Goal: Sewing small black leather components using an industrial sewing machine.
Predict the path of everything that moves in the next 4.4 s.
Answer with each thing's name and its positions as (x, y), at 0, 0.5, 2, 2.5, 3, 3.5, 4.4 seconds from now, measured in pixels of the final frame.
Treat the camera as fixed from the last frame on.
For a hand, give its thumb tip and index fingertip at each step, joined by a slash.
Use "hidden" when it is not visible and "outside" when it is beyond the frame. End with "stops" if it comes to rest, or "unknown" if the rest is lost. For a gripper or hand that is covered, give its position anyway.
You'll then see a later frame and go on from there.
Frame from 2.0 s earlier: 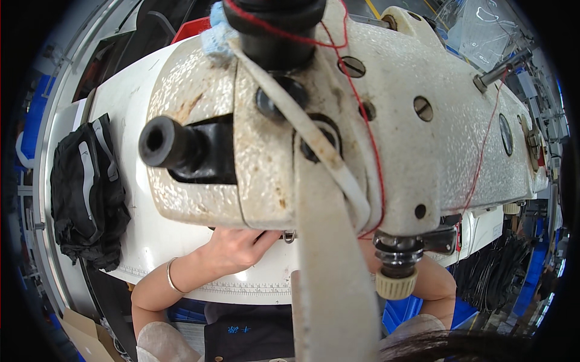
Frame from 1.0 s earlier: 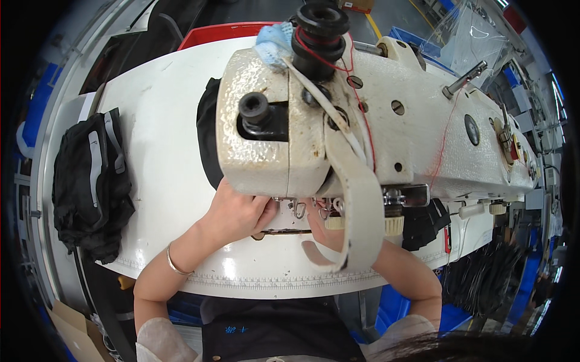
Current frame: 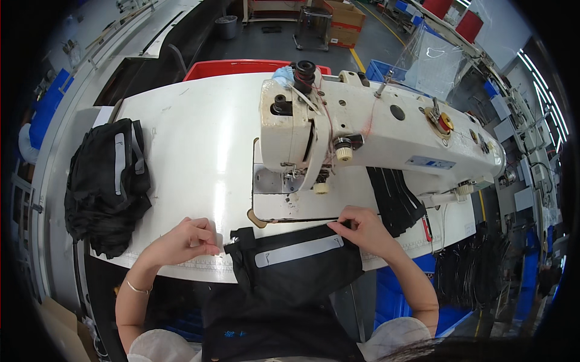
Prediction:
black fabric pouch panel with grey stripe: (297, 262) (299, 292) hidden hidden hidden hidden hidden
black fabric pouch panel with grey stripe: (104, 169) (104, 169) (104, 169) (109, 170) (190, 67) (225, 195) (215, 223)
left hand: (219, 245)/(217, 239) (230, 270)/(230, 261) (179, 231)/(184, 230) (92, 197)/(82, 179) (105, 196)/(105, 192) (219, 241)/(214, 215) (217, 208)/(219, 203)
right hand: (327, 229)/(336, 228) (281, 274)/(288, 234) (424, 264)/(426, 255) (129, 202)/(123, 193) (179, 32)/(177, 61) (242, 173)/(234, 187) (256, 235)/(246, 225)

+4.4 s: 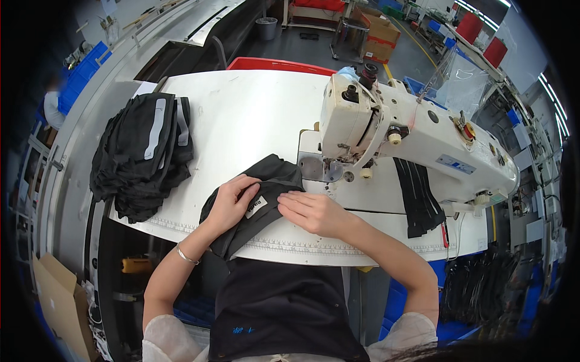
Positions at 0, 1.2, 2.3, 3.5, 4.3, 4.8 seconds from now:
black fabric pouch panel with grey stripe: (252, 203) (263, 212) (282, 187) (293, 181) stops
black zipper strip: hidden hidden hidden hidden (468, 243) (501, 261)
left hand: (257, 188)/(260, 184) (295, 164)/(293, 158) (319, 130)/(319, 118) (400, 170)/(400, 161) (407, 198)/(427, 200) (415, 158)/(415, 151)
right hand: (292, 218)/(284, 206) (287, 251)/(274, 231) (311, 240)/(308, 215) (445, 226)/(445, 204) (477, 246)/(479, 228) (516, 274)/(517, 262)

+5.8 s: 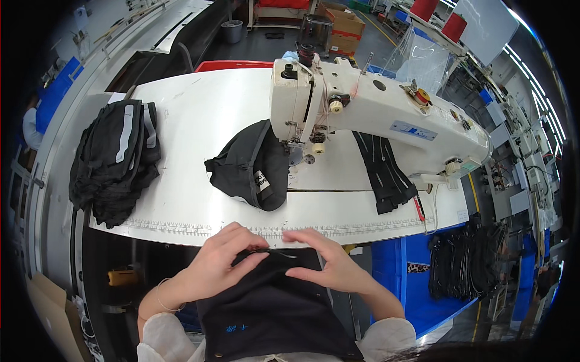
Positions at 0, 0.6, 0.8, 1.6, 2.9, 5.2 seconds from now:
black fabric pouch panel with grey stripe: (251, 167) (251, 167) (251, 167) (248, 165) (206, 143) (222, 145)
black zipper strip: (276, 256) (280, 243) (284, 236) (306, 232) (284, 217) (285, 216)
left hand: (262, 255)/(265, 245) (267, 241)/(268, 234) (175, 221)/(175, 213) (280, 222)/(284, 201) (255, 194)/(267, 181) (265, 184)/(274, 171)
right hand: (293, 273)/(286, 246) (295, 247)/(293, 235) (403, 232)/(396, 225) (306, 241)/(299, 224) (292, 209)/(280, 199) (304, 182)/(288, 175)

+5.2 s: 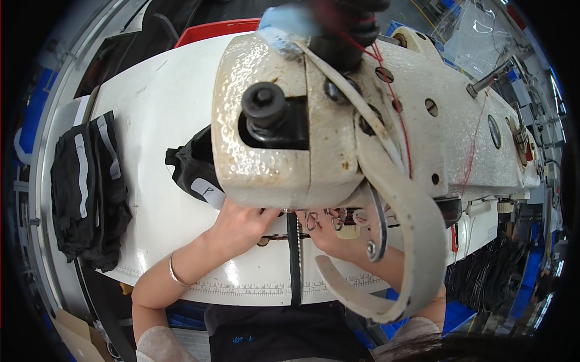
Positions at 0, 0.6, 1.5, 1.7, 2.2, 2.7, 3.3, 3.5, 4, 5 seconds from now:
black fabric pouch panel with grey stripe: (198, 170) (202, 169) (202, 203) (195, 191) (214, 230) (201, 217) (235, 221) (235, 224) (231, 229) (242, 223)
black zipper strip: (295, 253) (294, 252) (293, 259) (294, 263) (292, 275) (292, 266) (294, 248) (296, 251) (302, 254) (295, 246)
left hand: (267, 216)/(278, 199) (266, 215)/(281, 195) (260, 225)/(273, 217) (255, 221)/(275, 209) (269, 257)/(283, 234) (275, 238)/(288, 221) (266, 307)/(265, 301) (255, 304)/(257, 299) (241, 278)/(257, 272) (272, 296)/(284, 283)
right hand: (320, 204)/(297, 194) (318, 226)/(304, 212) (308, 230)/(302, 222) (313, 247)/(304, 237) (301, 264)/(297, 249) (309, 243)/(303, 234) (300, 300)/(286, 287) (299, 300)/(286, 271) (301, 305)/(311, 287) (309, 307)/(300, 292)

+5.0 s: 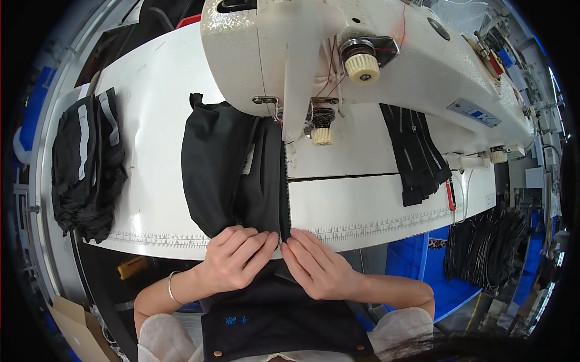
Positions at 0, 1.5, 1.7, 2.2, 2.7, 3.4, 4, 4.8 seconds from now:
black fabric pouch panel with grey stripe: (231, 172) (219, 150) (223, 157) (230, 174) (231, 176) (225, 175) (287, 193) (280, 190)
black zipper strip: (285, 199) (283, 196) (281, 197) (283, 196) (283, 198) (279, 174) (329, 244) hidden
left hand: (261, 252)/(272, 234) (222, 229)/(235, 205) (246, 242)/(261, 220) (264, 250)/(275, 235) (265, 250)/(275, 232) (262, 212)/(274, 190) (249, 173)/(264, 161) (250, 186)/(262, 165)
right hand: (301, 267)/(291, 247) (301, 272)/(295, 254) (300, 273)/(291, 256) (297, 273)/(293, 256) (298, 274)/(292, 257) (297, 236)/(292, 217) (305, 194)/(295, 183) (301, 193)/(291, 183)

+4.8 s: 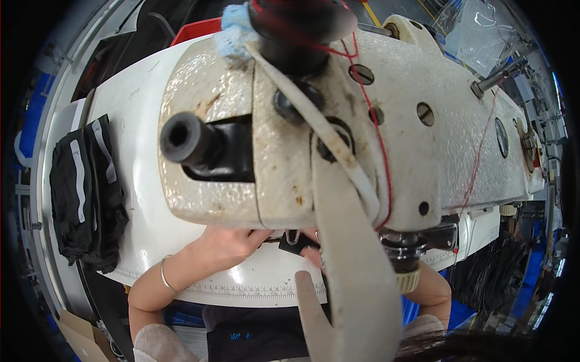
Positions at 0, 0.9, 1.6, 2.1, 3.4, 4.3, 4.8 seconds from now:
black fabric pouch panel with grey stripe: (292, 243) (200, 95) (176, 234) (186, 241) (193, 196) (195, 215) (211, 184)
black zipper strip: hidden (320, 285) (285, 274) (276, 268) (273, 264) (286, 281) (285, 282)
left hand: (261, 236)/(275, 217) (259, 186)/(270, 174) (223, 252)/(235, 248) (271, 233)/(268, 199) (288, 169)/(300, 144) (140, 230)/(157, 218) (213, 214)/(207, 197)
right hand: (313, 248)/(304, 236) (321, 216)/(313, 207) (270, 243)/(274, 243) (277, 226)/(268, 224) (315, 231)/(293, 212) (243, 203)/(244, 186) (240, 204)/(242, 202)

